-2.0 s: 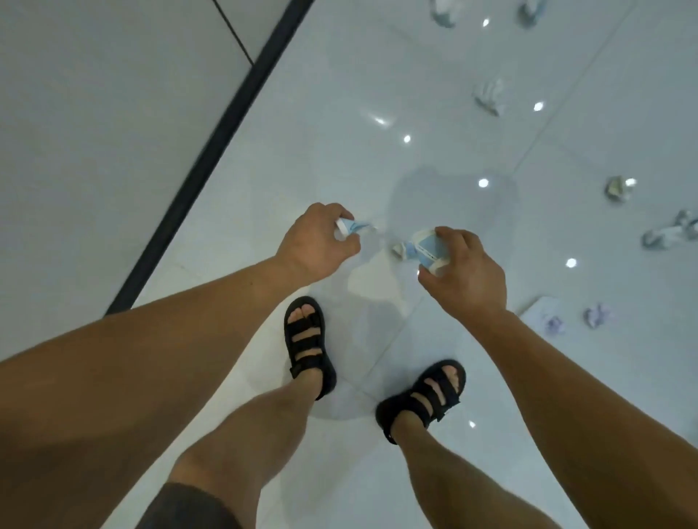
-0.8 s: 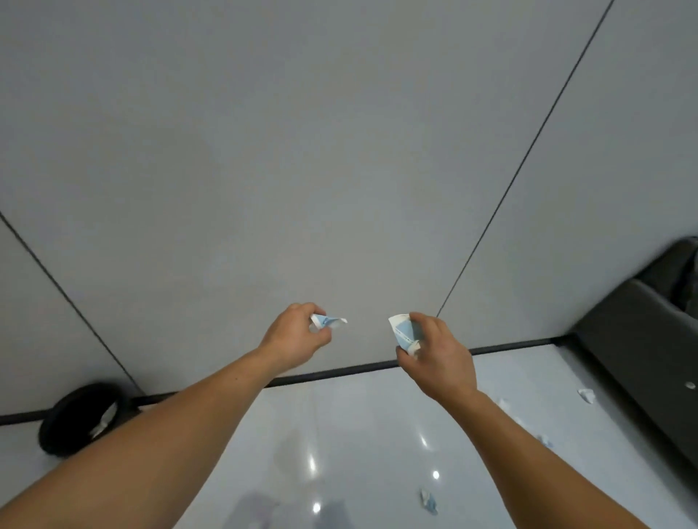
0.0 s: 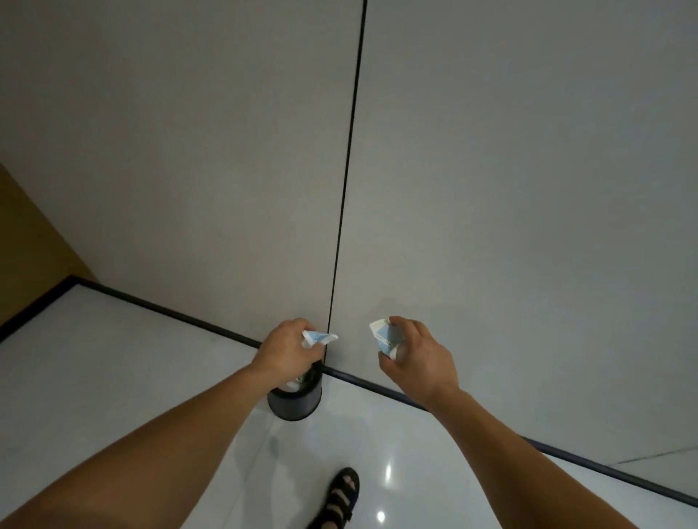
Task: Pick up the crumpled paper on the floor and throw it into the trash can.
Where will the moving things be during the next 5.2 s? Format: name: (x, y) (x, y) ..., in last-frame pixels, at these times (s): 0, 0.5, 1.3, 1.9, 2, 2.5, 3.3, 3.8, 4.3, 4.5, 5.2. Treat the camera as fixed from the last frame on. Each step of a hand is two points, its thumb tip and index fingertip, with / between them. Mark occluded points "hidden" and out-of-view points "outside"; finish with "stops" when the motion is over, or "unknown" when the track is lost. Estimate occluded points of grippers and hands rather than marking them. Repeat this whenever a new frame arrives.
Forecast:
flattened blue and white paper cup: (317, 338) (294, 291) (284, 315) hidden hidden hidden hidden hidden hidden hidden hidden
crushed blue and white paper cup: (386, 337) (320, 290) (302, 314) hidden hidden hidden hidden hidden hidden hidden hidden
left hand: (321, 347)/(315, 334) (297, 298)/(291, 287) (285, 321)/(284, 309) (285, 308)/(283, 294) (294, 304)/(295, 289) (420, 352)/(434, 327) outside unknown
right hand: (379, 354)/(390, 318) (315, 301)/(323, 278) (296, 321)/(308, 306) (291, 320)/(314, 307) (300, 317)/(325, 302) (427, 372)/(469, 365) unknown

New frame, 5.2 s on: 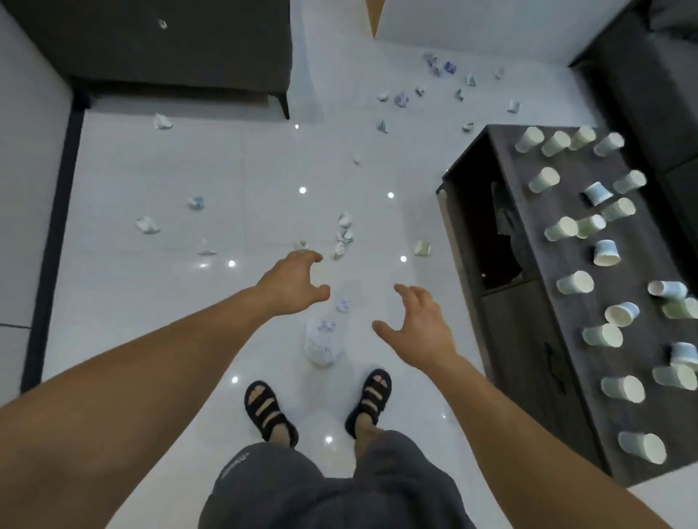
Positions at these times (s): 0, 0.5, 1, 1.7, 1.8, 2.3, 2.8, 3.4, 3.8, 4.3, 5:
white plastic bag with purple paper wad: (324, 339) (324, 339) (324, 339) (321, 315) (320, 315) (306, 307) (278, 279) (138, 400) outside hidden hidden
crumpled purple paper: (342, 305) (342, 305) (342, 305) (342, 305) (342, 305) (335, 310) (313, 262) (188, 307) outside hidden hidden
left hand: (329, 288)/(318, 255) (320, 321)/(311, 305) (312, 331)/(304, 317) (323, 322)/(323, 305) (319, 318)/(319, 308) (305, 306)/(304, 297) (280, 277)/(273, 264) (126, 399)/(88, 379) outside unknown
right hand: (375, 320)/(399, 282) (337, 337)/(349, 315) (315, 351)/(323, 320) (321, 313)/(321, 309) (327, 309)/(325, 307) (334, 314)/(334, 305) (313, 269)/(309, 256) (200, 327)/(169, 299) outside unknown

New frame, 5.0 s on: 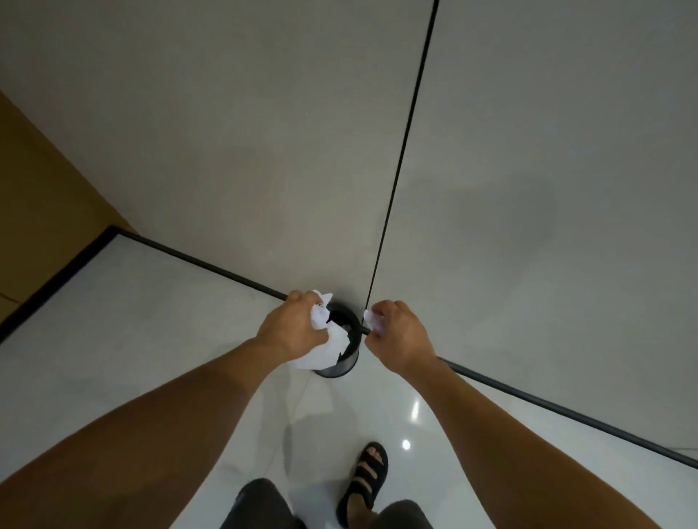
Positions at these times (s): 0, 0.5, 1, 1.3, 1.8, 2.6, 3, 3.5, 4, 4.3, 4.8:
crumpled purple paper: (373, 321) (346, 325) (343, 335) hidden hidden hidden hidden hidden hidden hidden hidden
left hand: (326, 330)/(320, 303) (326, 328)/(325, 311) (330, 337)/(330, 309) (332, 323)/(335, 300) (384, 316)/(402, 285) outside outside outside outside outside outside
right hand: (372, 328)/(372, 314) (339, 326)/(345, 316) (334, 328)/(349, 325) (338, 323)/(355, 318) (402, 329)/(436, 324) outside outside outside outside outside outside

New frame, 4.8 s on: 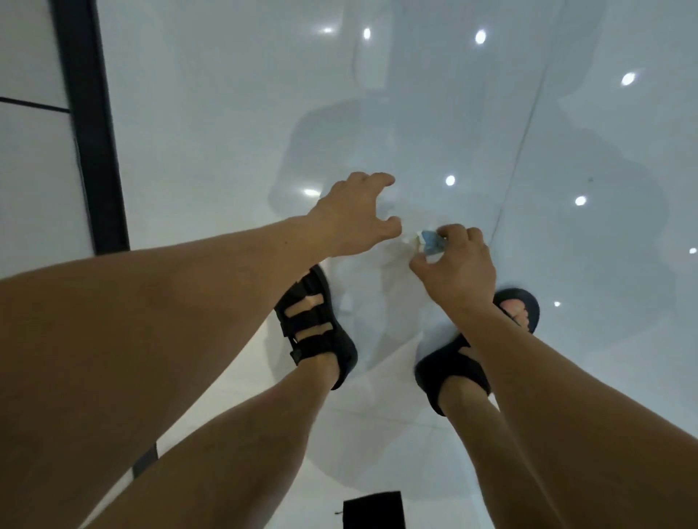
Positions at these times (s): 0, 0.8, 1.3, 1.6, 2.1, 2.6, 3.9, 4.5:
small crumpled blue and white paper: (431, 242) hidden outside outside hidden hidden hidden hidden

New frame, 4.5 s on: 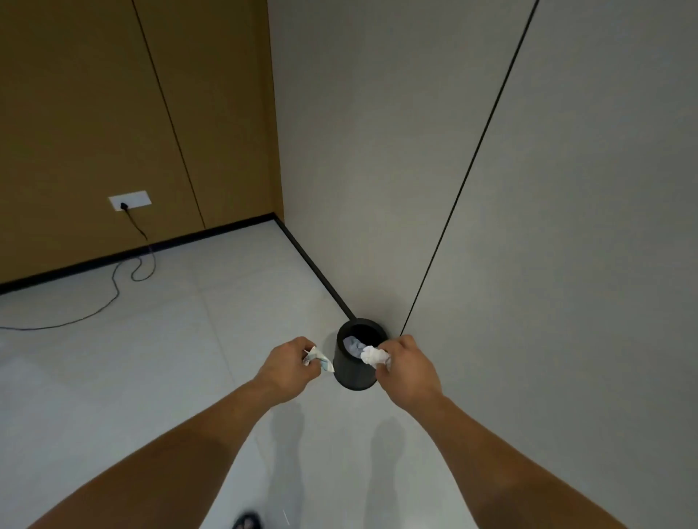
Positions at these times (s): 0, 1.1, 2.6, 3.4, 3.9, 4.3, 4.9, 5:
small crumpled blue and white paper: (318, 359) (362, 304) hidden hidden hidden hidden hidden hidden
crumpled white tissue: (375, 356) (372, 314) hidden hidden hidden hidden hidden hidden
left hand: (320, 360)/(316, 350) (362, 302)/(361, 302) (436, 347)/(460, 343) outside unknown
right hand: (380, 361)/(380, 348) (372, 316)/(376, 316) (425, 401)/(461, 421) unknown

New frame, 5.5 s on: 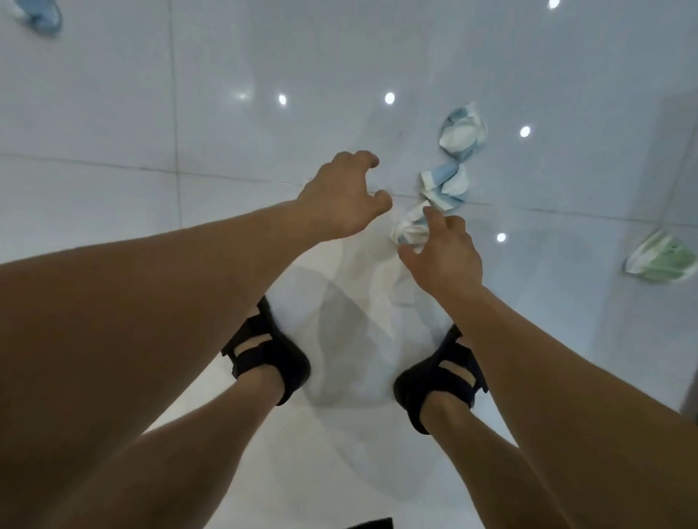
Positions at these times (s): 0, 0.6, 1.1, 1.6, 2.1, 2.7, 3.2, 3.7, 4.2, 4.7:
crumpled blue and white paper cup: (411, 227) (373, 186) (226, 189) (160, 158) hidden hidden hidden hidden hidden outside
crumpled green and white paper cup: (323, 188) (323, 188) (323, 188) (282, 156) hidden hidden hidden hidden hidden hidden
left hand: (387, 192)/(373, 156) (383, 166)/(377, 171) (214, 195)/(207, 198) (115, 167)/(133, 166) unknown
right hand: (403, 244)/(428, 210) (350, 230)/(385, 162) (312, 226)/(319, 170) (266, 185)/(270, 123) unknown

